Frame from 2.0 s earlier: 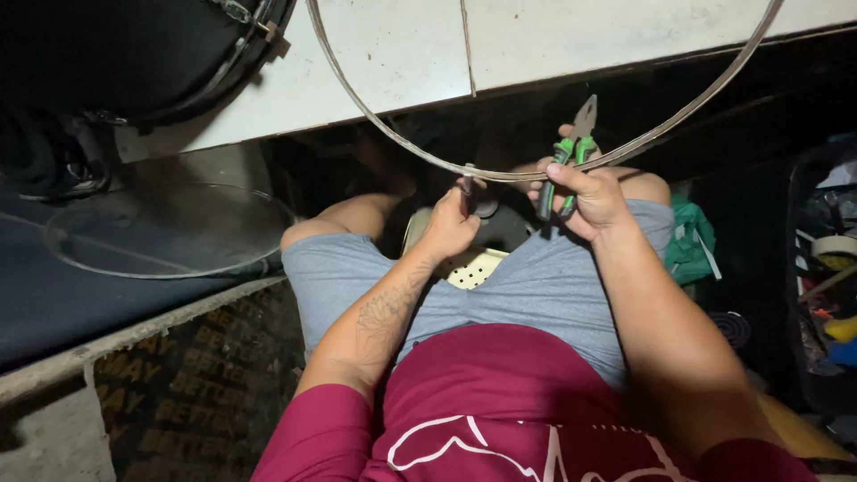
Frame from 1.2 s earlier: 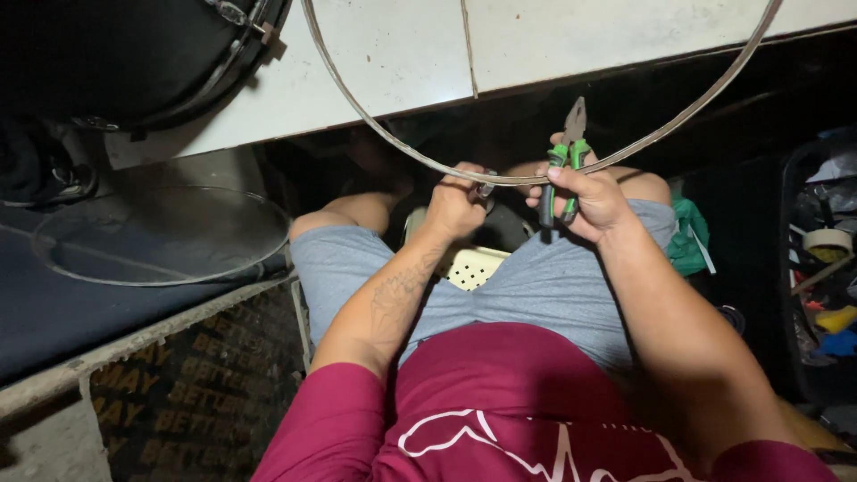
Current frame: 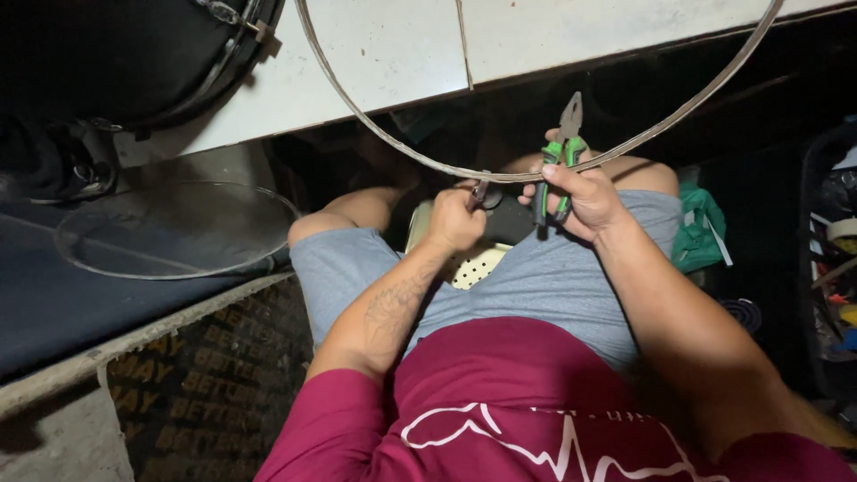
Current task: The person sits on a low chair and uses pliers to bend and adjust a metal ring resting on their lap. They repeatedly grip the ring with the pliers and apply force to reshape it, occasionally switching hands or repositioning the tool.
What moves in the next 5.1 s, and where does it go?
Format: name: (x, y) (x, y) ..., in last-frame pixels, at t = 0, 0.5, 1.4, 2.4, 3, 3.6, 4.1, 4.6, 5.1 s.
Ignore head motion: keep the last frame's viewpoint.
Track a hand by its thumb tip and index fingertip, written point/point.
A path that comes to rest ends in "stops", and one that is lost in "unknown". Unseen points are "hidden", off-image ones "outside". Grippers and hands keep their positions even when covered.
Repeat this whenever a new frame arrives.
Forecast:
green-handled pliers: (560, 158) (561, 157) (561, 156) (561, 157) (565, 157) (608, 226) (611, 173) stops
red-handled pliers: (475, 197) (465, 214) (451, 211) (450, 212) (489, 189) (487, 191) (493, 175) (483, 204) (484, 183)
left hand: (478, 210)/(472, 214) (473, 234)/(474, 231) (456, 231)/(452, 238) (457, 237)/(456, 230) (485, 199)/(495, 171) (485, 201)/(489, 181) (486, 183)/(494, 169) (488, 218)/(482, 219) (486, 194)/(480, 189)
right hand: (546, 174)/(548, 138) (543, 170)/(551, 136) (541, 168)/(548, 137) (542, 168)/(550, 135) (548, 166)/(554, 140) (579, 229)/(585, 225) (601, 158)/(600, 145) (596, 158)/(594, 149) (592, 156)/(594, 142)

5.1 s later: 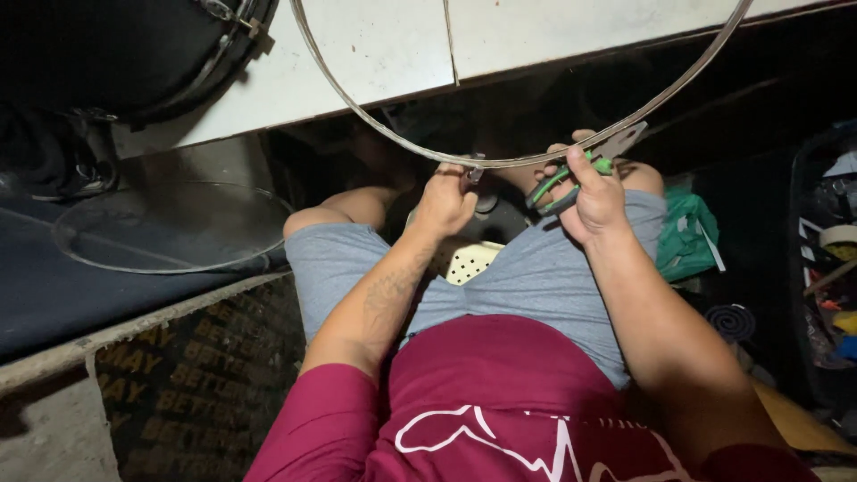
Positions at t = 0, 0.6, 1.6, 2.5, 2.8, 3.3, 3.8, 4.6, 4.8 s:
red-handled pliers: (470, 178) (480, 170) (472, 195) (478, 186) (486, 179) (487, 202) (489, 182) (489, 193) (489, 190)
left hand: (471, 189)/(466, 185) (479, 164)/(481, 150) (476, 214)/(469, 214) (481, 199)/(474, 182) (485, 191)/(489, 165) (496, 221)/(490, 224) (496, 186)/(499, 168) (496, 208)/(490, 211) (500, 196)/(491, 201)

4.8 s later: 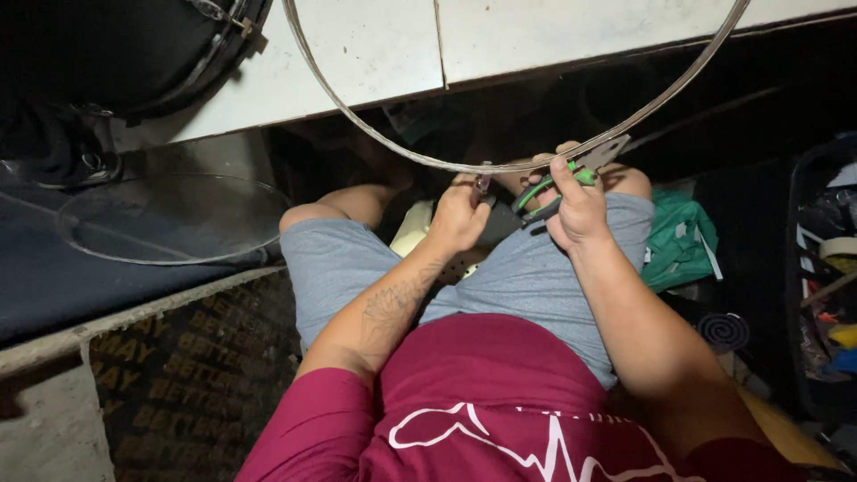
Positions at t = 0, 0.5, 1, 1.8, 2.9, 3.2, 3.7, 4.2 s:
green-handled pliers: (570, 179) (570, 179) (569, 178) (565, 178) (565, 178) (567, 177) (573, 195) (551, 183)
red-handled pliers: (478, 191) (477, 186) (480, 185) (478, 184) (492, 191) (470, 195) (458, 213) (438, 229)
left hand: (489, 197)/(480, 202) (478, 192)/(483, 171) (479, 195)/(479, 182) (484, 196)/(487, 187) (495, 206)/(490, 209) (475, 209)/(472, 205) (453, 237)/(447, 230) (447, 266)/(454, 261)
right hand: (554, 160)/(553, 149) (555, 157)/(550, 147) (557, 156)/(552, 146) (554, 158)/(548, 150) (553, 160)/(547, 153) (552, 158)/(547, 154) (557, 169)/(550, 180) (531, 164)/(533, 154)

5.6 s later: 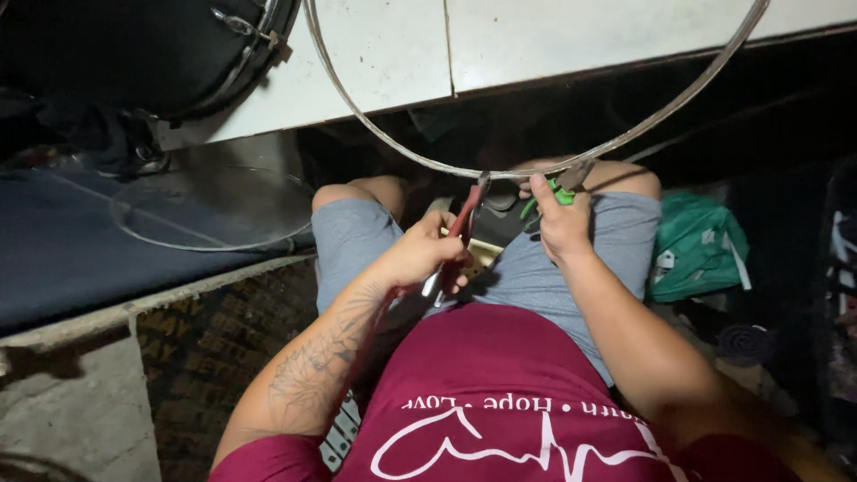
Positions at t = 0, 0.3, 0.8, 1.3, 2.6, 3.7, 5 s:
large metal ring: (512, 174) (511, 175) (514, 184) (495, 180) (471, 180) stops
green-handled pliers: (557, 193) (545, 206) (530, 215) (522, 206) (487, 188) (490, 189) (493, 185)
red-handled pliers: (459, 228) (464, 222) (483, 186) (487, 172) (491, 170) (486, 175) (483, 183)
left hand: (468, 255)/(468, 236) (478, 258)/(482, 242) (481, 197)/(491, 165) (486, 163)/(486, 150) (490, 175)/(493, 150) (480, 181)/(484, 159) (480, 193)/(485, 165)
right hand: (533, 174)/(533, 176) (513, 195)/(518, 197) (505, 200)/(508, 192) (492, 191)/(507, 193) (464, 178)/(474, 158) stops

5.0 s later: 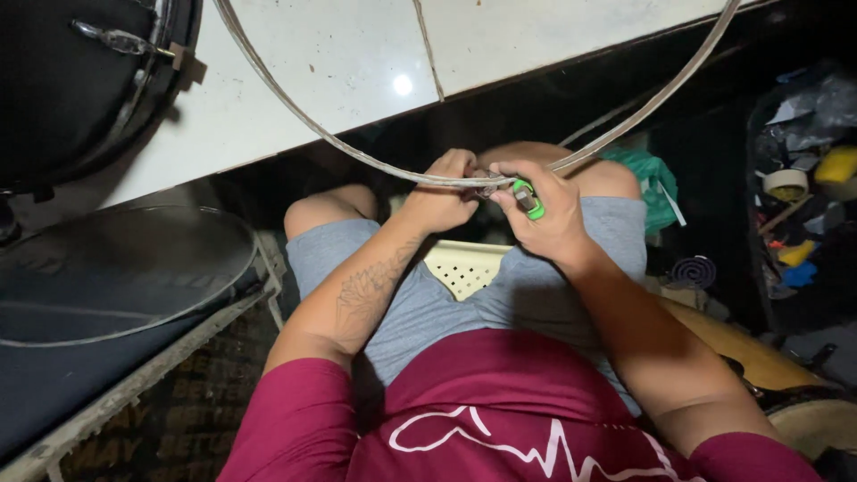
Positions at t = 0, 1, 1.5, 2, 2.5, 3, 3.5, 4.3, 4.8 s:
large metal ring: (475, 182) (475, 182) (469, 183) (464, 182) (463, 181) (464, 181) (465, 181) (459, 181) (454, 181)
green-handled pliers: (526, 198) (523, 197) (515, 192) (507, 194) (507, 191) (506, 191) (505, 193) (496, 192) (486, 194)
red-handled pliers: (477, 186) (476, 193) (472, 189) (465, 184) (466, 184) (468, 185) (467, 188) (461, 189) (454, 188)
left hand: (475, 198)/(476, 167) (476, 203)/(474, 180) (463, 194)/(465, 173) (463, 189)/(464, 161) (463, 192)/(469, 156) (464, 195)/(471, 159) (460, 193)/(464, 170) (453, 193)/(458, 172) (449, 196)/(459, 163)
right hand: (493, 189)/(500, 164) (491, 198)/(499, 151) (487, 196)/(494, 146) (480, 200)/(485, 147) (478, 200)/(485, 148) (480, 197)/(485, 145) (483, 200)/(485, 150) (474, 200)/(473, 150) (467, 203)/(462, 148)

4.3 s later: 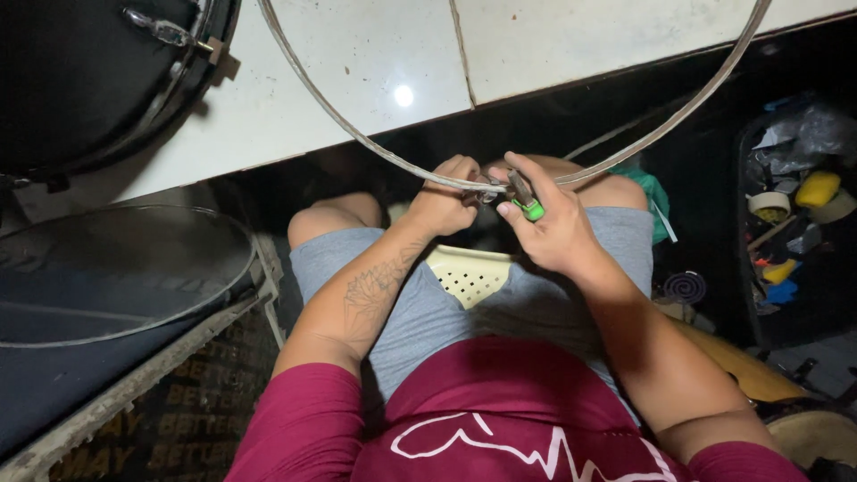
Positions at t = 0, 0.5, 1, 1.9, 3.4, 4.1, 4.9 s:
large metal ring: (482, 187) (478, 187) (474, 186) (469, 187) (465, 189) stops
green-handled pliers: (525, 198) (517, 200) (515, 199) (506, 201) (499, 200) (496, 202) (490, 199)
red-handled pliers: (478, 195) (472, 194) (467, 197) (466, 193) (463, 193) (460, 195) (453, 197)
left hand: (470, 199)/(477, 180) (467, 203)/(478, 171) (465, 205)/(471, 187) (460, 196)/(464, 178) (458, 207)/(472, 172) (456, 204)/(464, 175) (449, 208)/(463, 187)
right hand: (502, 206)/(505, 157) (497, 208)/(496, 154) (497, 207)/(497, 155) (485, 212)/(484, 157) (480, 214)/(477, 155) (477, 217)/(475, 156) (467, 213)/(465, 151)

